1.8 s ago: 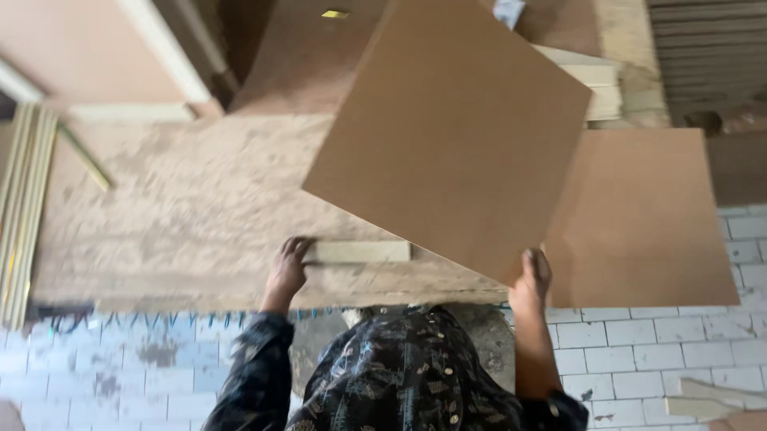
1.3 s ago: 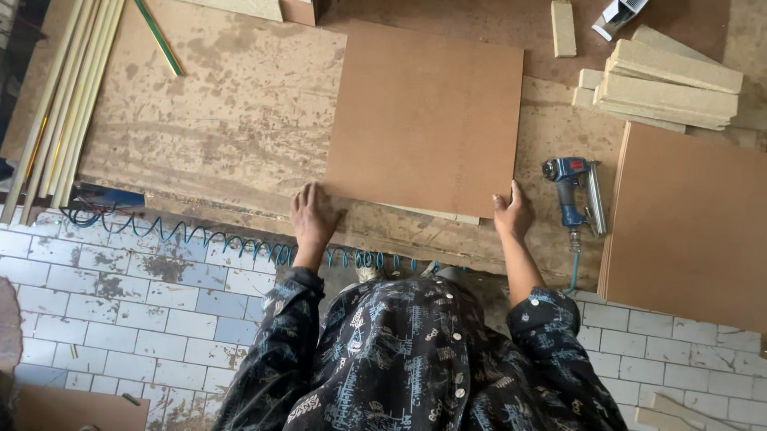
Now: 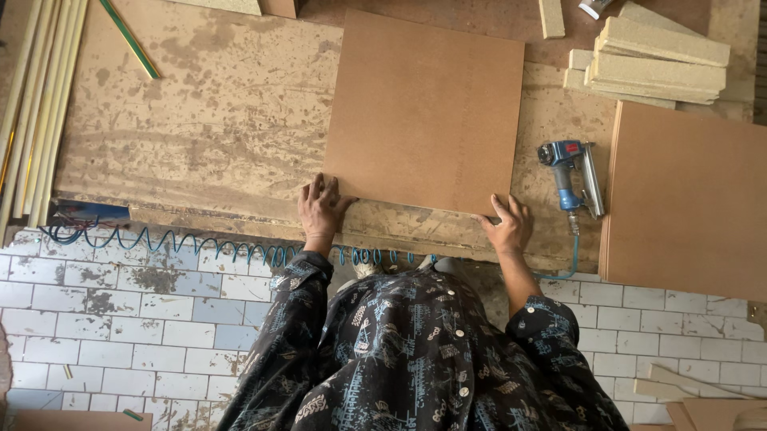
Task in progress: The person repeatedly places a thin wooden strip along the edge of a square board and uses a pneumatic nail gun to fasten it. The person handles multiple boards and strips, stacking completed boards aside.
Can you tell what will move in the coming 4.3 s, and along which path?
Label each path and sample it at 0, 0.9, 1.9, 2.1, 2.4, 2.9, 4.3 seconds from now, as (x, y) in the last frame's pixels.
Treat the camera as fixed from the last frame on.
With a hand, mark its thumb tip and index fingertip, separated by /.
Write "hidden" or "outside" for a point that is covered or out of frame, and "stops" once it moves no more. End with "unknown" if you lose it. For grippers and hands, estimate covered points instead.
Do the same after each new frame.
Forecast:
square brown board: (425, 114) (430, 127) (430, 127) (430, 127) (430, 127) (430, 127) (425, 131)
blue pneumatic nail gun: (569, 174) (576, 188) (447, 218) (454, 219) (508, 205) (589, 182) (589, 182)
pale wooden strip: hidden hidden hidden hidden hidden (679, 81) (667, 114)
left hand: (354, 201)/(334, 181) (411, 223)/(400, 198) (411, 223)/(402, 200) (412, 221)/(403, 199) (414, 218)/(405, 197) (409, 230)/(396, 213) (334, 143)/(324, 139)
right hand: (475, 218)/(495, 198) (556, 207)/(586, 178) (459, 238)/(466, 228) (468, 240)/(474, 227) (514, 224)/(524, 209) (502, 195)/(531, 179) (653, 113)/(683, 69)

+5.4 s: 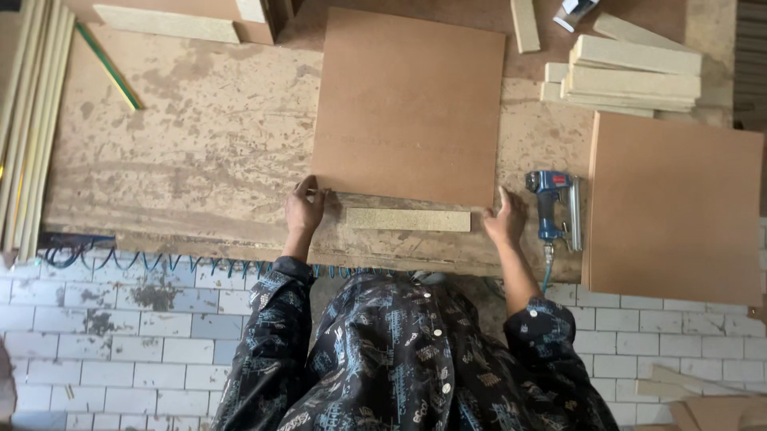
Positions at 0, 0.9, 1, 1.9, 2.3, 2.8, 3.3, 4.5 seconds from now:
square brown board: (410, 108) (413, 125) (412, 127) (417, 132) (417, 133) (415, 131) (416, 132) (414, 142)
blue pneumatic nail gun: (554, 204) (554, 204) (554, 204) (554, 204) (554, 204) (554, 204) (554, 204) (426, 233)
left hand: (323, 191)/(315, 181) (357, 228)/(343, 213) (357, 228)/(343, 214) (355, 226)/(346, 218) (354, 225)/(346, 219) (354, 223)/(344, 217) (412, 228)/(405, 211) (406, 237)/(411, 201)
right hand: (486, 206)/(499, 183) (476, 235)/(490, 217) (476, 234)/(490, 217) (476, 235)/(494, 224) (478, 235)/(492, 225) (475, 232)/(491, 223) (472, 235)/(487, 226) (438, 259)/(443, 247)

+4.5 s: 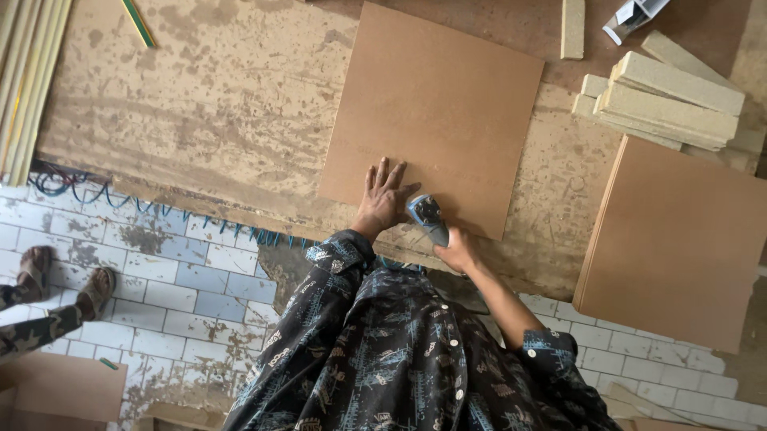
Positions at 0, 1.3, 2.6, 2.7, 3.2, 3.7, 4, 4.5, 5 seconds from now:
square brown board: (431, 122) (418, 118) (420, 132) (422, 134) (420, 121) (431, 106) (421, 84) (416, 139) (420, 134)
blue pneumatic nail gun: (430, 221) (563, 215) stops
pale wooden strip: (670, 113) (670, 113) (670, 113) (676, 125) (605, 173) (423, 234) (404, 233) (404, 233) (403, 249)
left hand: (408, 222)/(419, 184) (418, 255)/(412, 240) (336, 181)/(314, 166) (358, 204)/(336, 179) (413, 223)/(403, 194) (318, 200)/(301, 177) (323, 174)/(306, 153) (329, 231)/(316, 210) (345, 228)/(325, 203)
right hand: (437, 246)/(443, 235) (473, 216)/(492, 207) (635, 156)/(661, 126) (647, 146)/(667, 114) (580, 196)/(595, 170) (410, 236)/(420, 204) (487, 195)/(505, 177) (483, 248)/(490, 222) (467, 246)/(490, 226)

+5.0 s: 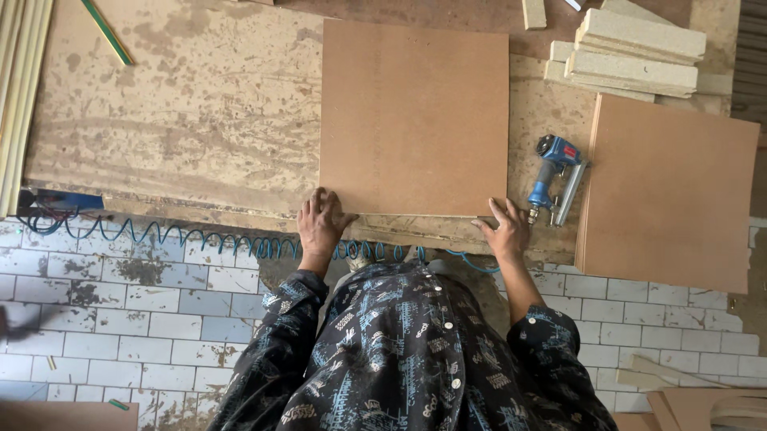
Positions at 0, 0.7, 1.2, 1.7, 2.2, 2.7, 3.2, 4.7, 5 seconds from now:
square brown board: (415, 119) (412, 120) (411, 122) (411, 122) (411, 122) (411, 122) (411, 122) (390, 110) (407, 120)
blue pneumatic nail gun: (555, 175) (555, 175) (555, 175) (558, 173) (420, 221) (449, 223) (522, 205) (548, 190) (548, 190)
pale wooden strip: (633, 72) (633, 72) (633, 72) (633, 72) (633, 72) (633, 72) (633, 72) (633, 72) (656, 84)
left hand: (354, 217)/(332, 193) (356, 218)/(332, 198) (366, 223)/(342, 196) (401, 222)/(407, 190) (395, 223)/(407, 177) (396, 222)/(408, 176) (404, 225)/(405, 182) (301, 155)/(286, 151) (318, 156)/(307, 154)
right hand: (473, 223)/(493, 199) (476, 219)/(491, 201) (504, 212)/(529, 198) (537, 193)/(561, 184) (428, 241)/(432, 230) (452, 243)/(457, 229) (515, 227)/(531, 213) (485, 202)/(482, 200) (627, 124)/(639, 98)

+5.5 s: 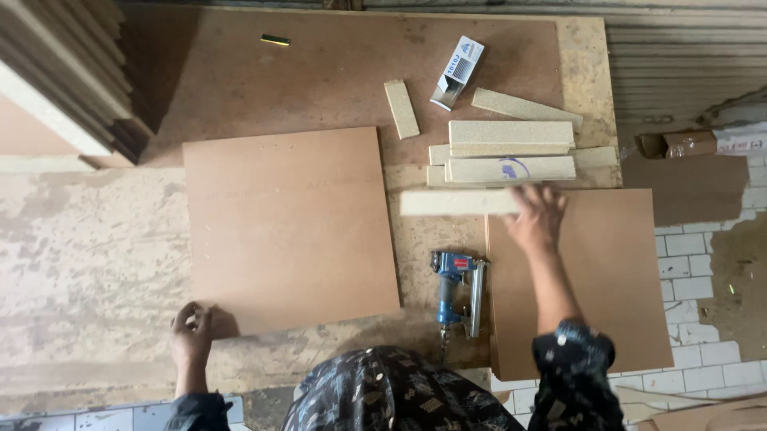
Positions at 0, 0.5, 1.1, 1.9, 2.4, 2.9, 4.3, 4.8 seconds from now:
square brown board: (290, 230) (280, 204) (253, 223) (251, 242) (260, 230) stops
blue pneumatic nail gun: (458, 286) (458, 286) (458, 286) (458, 286) (458, 286) (458, 286) (437, 267) (286, 322)
pale wooden strip: (467, 201) (272, 350) (269, 341) (268, 335) (268, 332) (271, 331) hidden hidden
left hand: (211, 308)/(194, 302) (189, 317)/(179, 307) (222, 357)/(178, 332) (209, 346)/(198, 331) (209, 341)/(196, 335) (212, 339)/(199, 336) (271, 327)/(273, 292) (271, 328)/(274, 294)
right hand: (504, 215)/(511, 188) (318, 349)/(316, 320) (336, 325)/(346, 307) (351, 318)/(355, 297) (353, 313)/(356, 297) (356, 308)/(359, 301) (430, 286)/(462, 270) (309, 336)/(313, 326)

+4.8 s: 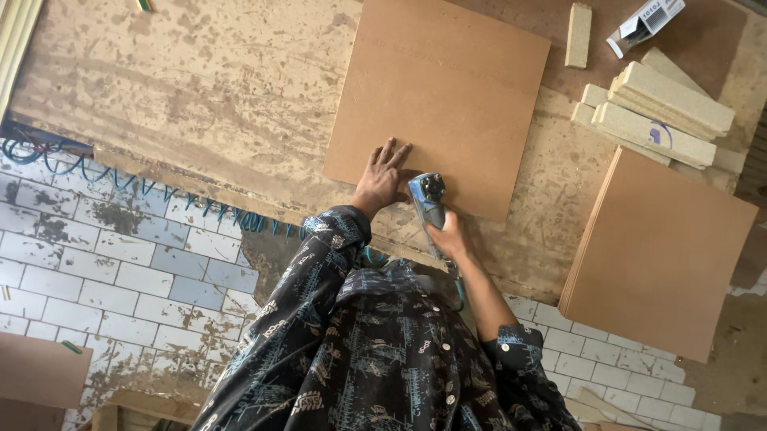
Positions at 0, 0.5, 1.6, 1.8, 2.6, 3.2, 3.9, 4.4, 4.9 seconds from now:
square brown board: (437, 105) (437, 105) (430, 118) (408, 129) (71, 4) outside hidden hidden hidden
blue pneumatic nail gun: (429, 201) (455, 209) (572, 250) stops
square brown board: (662, 253) (662, 253) (662, 253) (662, 253) (662, 253) (662, 253) (687, 249) (657, 270) hidden
left hand: (406, 202)/(422, 173) (409, 201)/(424, 172) (392, 211)/(388, 207) (382, 199)/(386, 200) (14, 40)/(39, 40) outside (299, 143)/(293, 127) (418, 227)/(419, 201) (440, 234)/(439, 209)
right hand: (429, 225)/(432, 218) (454, 229)/(458, 221) (485, 205)/(498, 191) (471, 231)/(478, 216) (286, 166)/(291, 123) (388, 160)/(388, 146) (585, 285)/(590, 309) (625, 177)/(639, 176) unknown

